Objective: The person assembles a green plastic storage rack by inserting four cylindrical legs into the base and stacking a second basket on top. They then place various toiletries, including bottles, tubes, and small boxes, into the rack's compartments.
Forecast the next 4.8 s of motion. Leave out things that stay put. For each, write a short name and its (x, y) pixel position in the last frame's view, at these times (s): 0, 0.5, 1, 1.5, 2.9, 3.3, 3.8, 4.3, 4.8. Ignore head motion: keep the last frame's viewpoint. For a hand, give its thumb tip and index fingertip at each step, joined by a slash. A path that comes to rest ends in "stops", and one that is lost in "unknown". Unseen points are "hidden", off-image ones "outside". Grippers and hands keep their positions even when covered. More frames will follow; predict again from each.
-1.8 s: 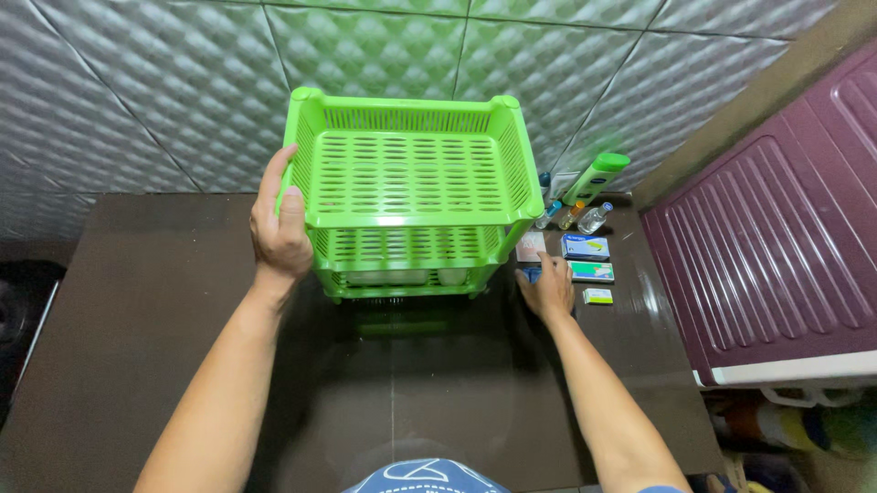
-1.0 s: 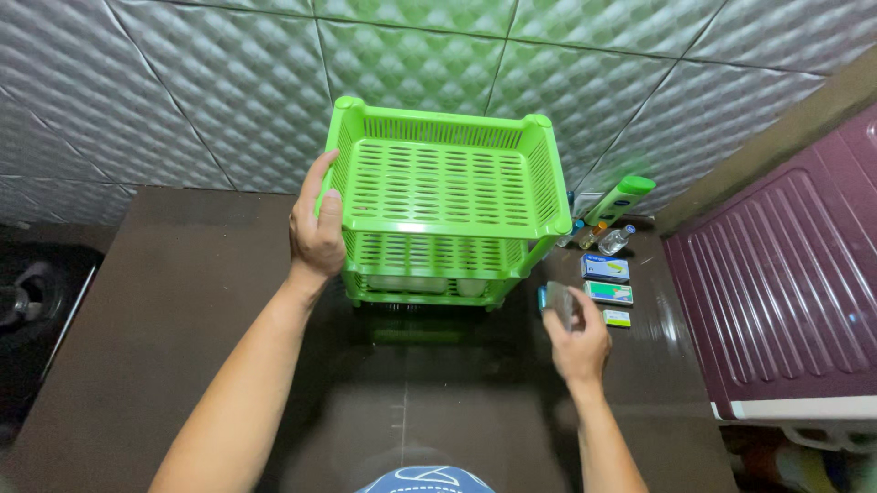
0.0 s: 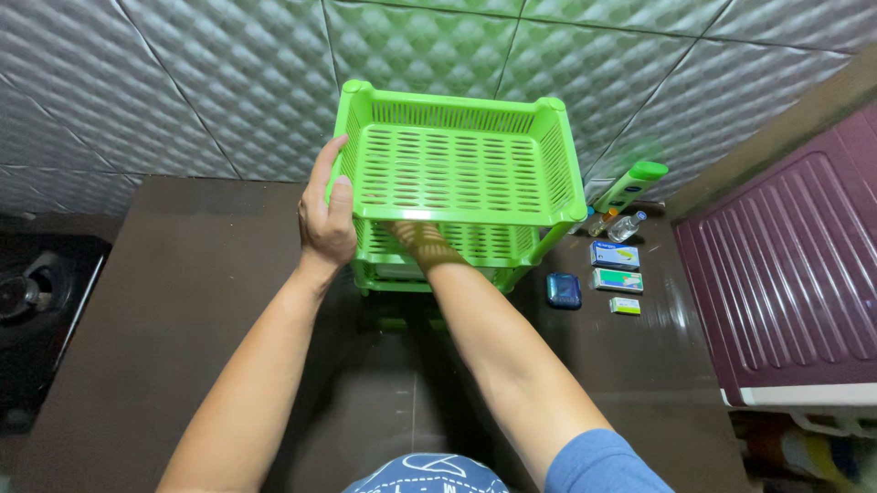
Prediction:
dark blue plastic case: (563, 290) (563, 290) (559, 289) (518, 298) (388, 238) stops
small yellow and white box: (625, 305) (625, 305) (625, 305) (625, 305) (625, 305) (625, 305) (618, 309) (488, 260) hidden
right hand: (365, 190)/(374, 170) (423, 291)/(425, 282) (564, 324)/(551, 272) (513, 328)/(525, 269) (443, 282)/(445, 274) (611, 305)/(637, 287) (607, 314)/(617, 301) (476, 273)/(488, 253) (458, 247)/(476, 231)

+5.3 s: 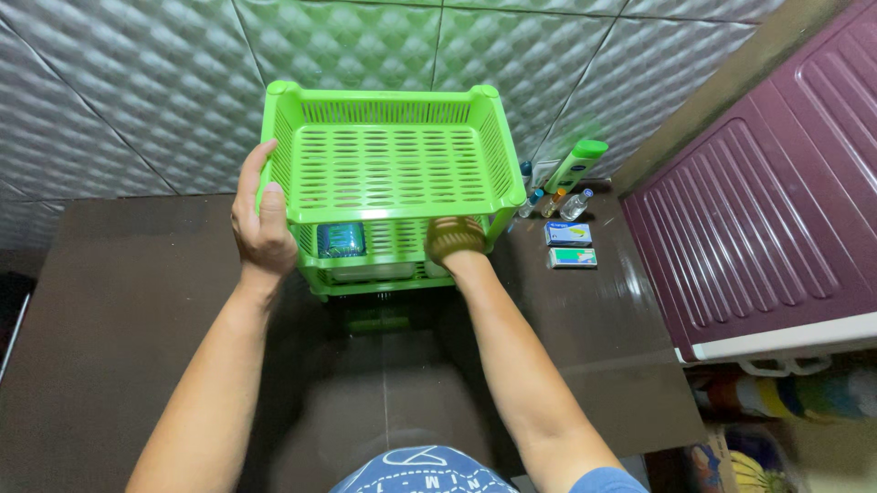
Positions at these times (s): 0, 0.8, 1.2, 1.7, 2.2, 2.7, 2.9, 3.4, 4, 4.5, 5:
green and white box: (573, 256) (569, 255) (546, 267) (412, 248) (420, 226) (429, 226) stops
blue and white box: (567, 233) (567, 233) (567, 233) (567, 233) (567, 233) (567, 233) (567, 233) (572, 235) (538, 261) (412, 246) hidden
right hand: (435, 228)/(442, 223) (573, 278)/(568, 246) (550, 283)/(549, 257) (440, 265)/(417, 227) (432, 207)/(441, 195) (431, 242)/(429, 232) (506, 305)/(497, 305) (564, 264)/(564, 222) (537, 280)/(540, 240) (434, 261)/(414, 226) (451, 173)/(444, 171)

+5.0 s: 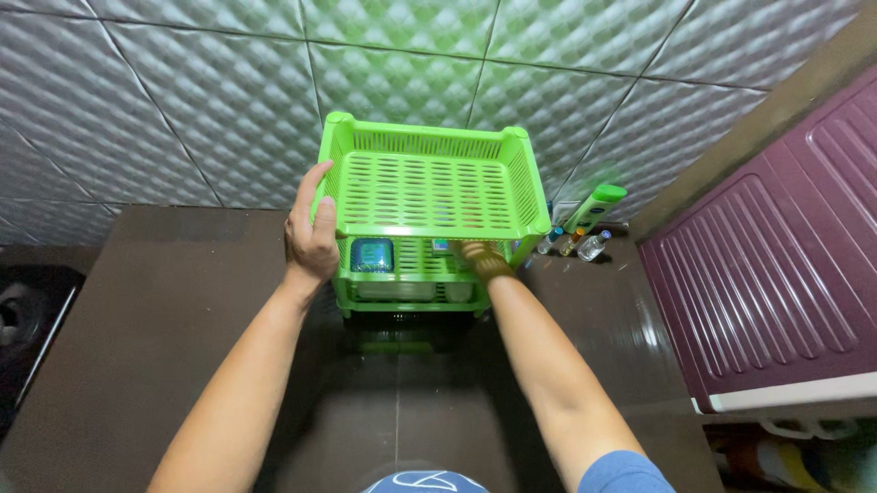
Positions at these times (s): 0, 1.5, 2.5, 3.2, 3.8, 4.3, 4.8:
white-capped blue spray bottle: hidden hidden hidden (448, 135) (363, 188) stops
right hand: (474, 201)/(467, 198) (443, 268)/(438, 255) (519, 227)/(529, 221) (447, 142)/(447, 123) (362, 200)/(353, 169) (567, 95)/(568, 78) (543, 208)/(546, 194)

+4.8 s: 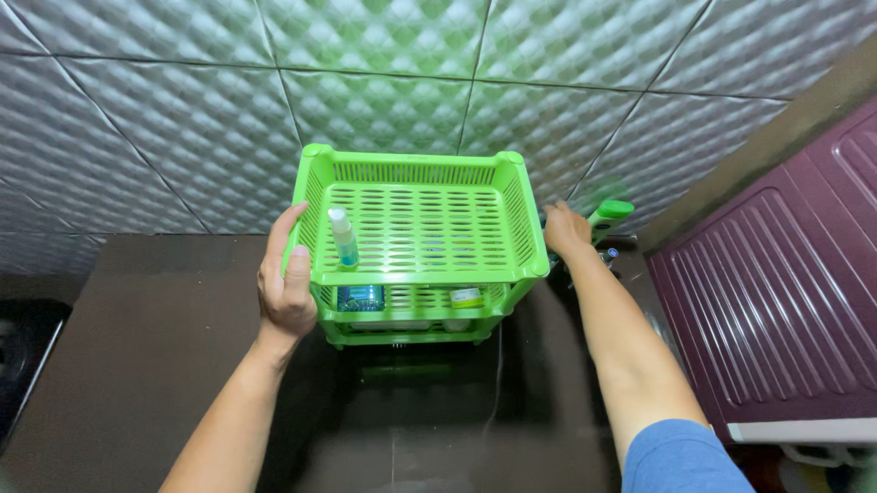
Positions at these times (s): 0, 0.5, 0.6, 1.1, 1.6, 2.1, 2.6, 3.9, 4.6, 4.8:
dark blue roll-on deodorant: hidden hidden hidden (482, 119) (346, 168) stops
teal-capped clear bottle: hidden hidden hidden hidden hidden hidden (552, 253) (409, 214) (394, 232) (394, 234)
right hand: (543, 225)/(545, 209) (528, 224)/(533, 221) (533, 217)/(537, 216) (493, 122)/(493, 94) (349, 170)/(335, 142) (430, 85)/(431, 43) (557, 255)/(561, 231) (404, 230)/(402, 210) (391, 255)/(386, 220) (448, 216)/(442, 169)

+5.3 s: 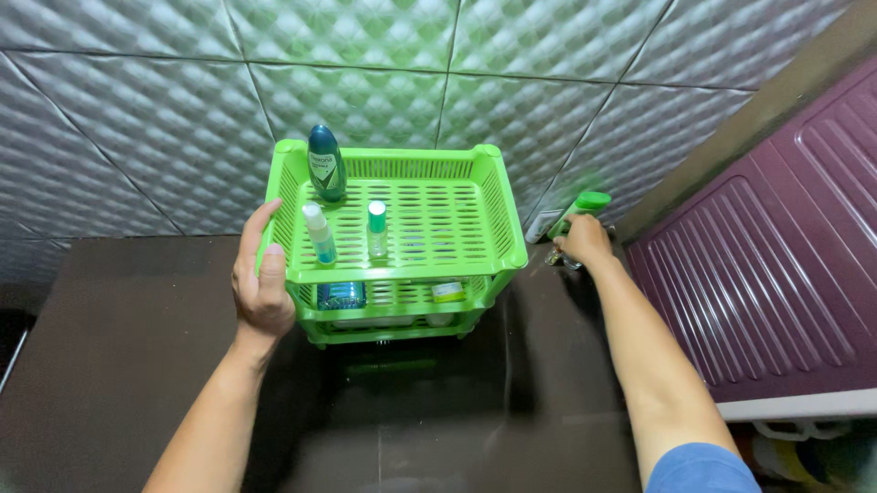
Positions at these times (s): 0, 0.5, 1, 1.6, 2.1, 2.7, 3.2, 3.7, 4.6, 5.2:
orange-capped clear bottle: (555, 253) (570, 215) (586, 174) (429, 226) stops
white cream tube: (543, 225) (543, 225) (543, 225) hidden hidden (545, 221) (546, 209) (456, 108) (396, 162) (396, 162)
right hand: (556, 240)/(565, 217) (558, 249)/(559, 243) (573, 184)/(581, 166) (425, 237)/(422, 220) (429, 241)/(416, 207) (554, 221)/(555, 197) (556, 198)/(561, 194) (474, 74)/(472, 55) (419, 106)/(426, 73) (576, 251)/(600, 232)

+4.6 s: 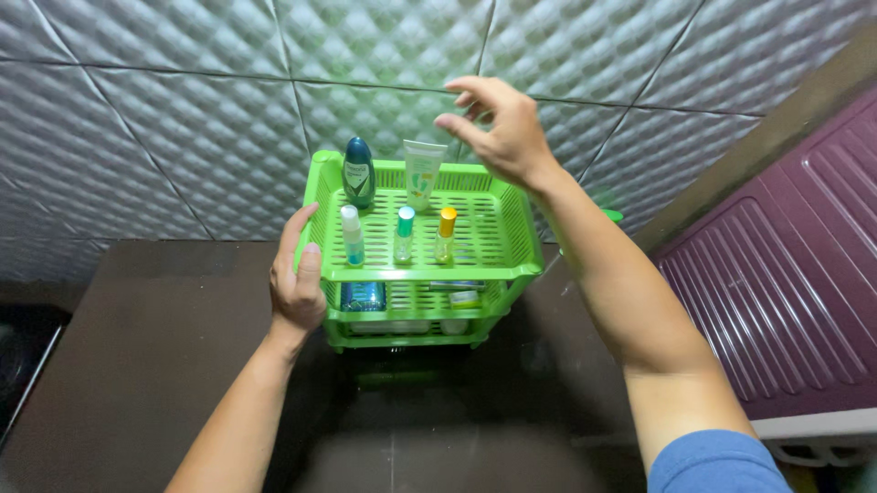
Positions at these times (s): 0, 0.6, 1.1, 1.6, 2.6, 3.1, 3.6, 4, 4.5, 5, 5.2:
clear bottle with silver-blue cap: (591, 266) (591, 267) (593, 269) (611, 183) (488, 230) stops
green lotion bottle: (610, 218) (610, 218) (610, 218) (610, 218) (591, 229) (586, 231) (596, 215) (584, 88) (487, 161) stops
right hand: (449, 119)/(455, 90) (586, 264)/(609, 245) (584, 268)/(602, 253) (595, 194)/(618, 163) (536, 200)/(540, 161) (592, 233)/(597, 203) (607, 200)/(610, 181) (623, 66)/(623, 31) (492, 134)/(481, 107) (494, 148)/(479, 106) (494, 152)/(477, 106)

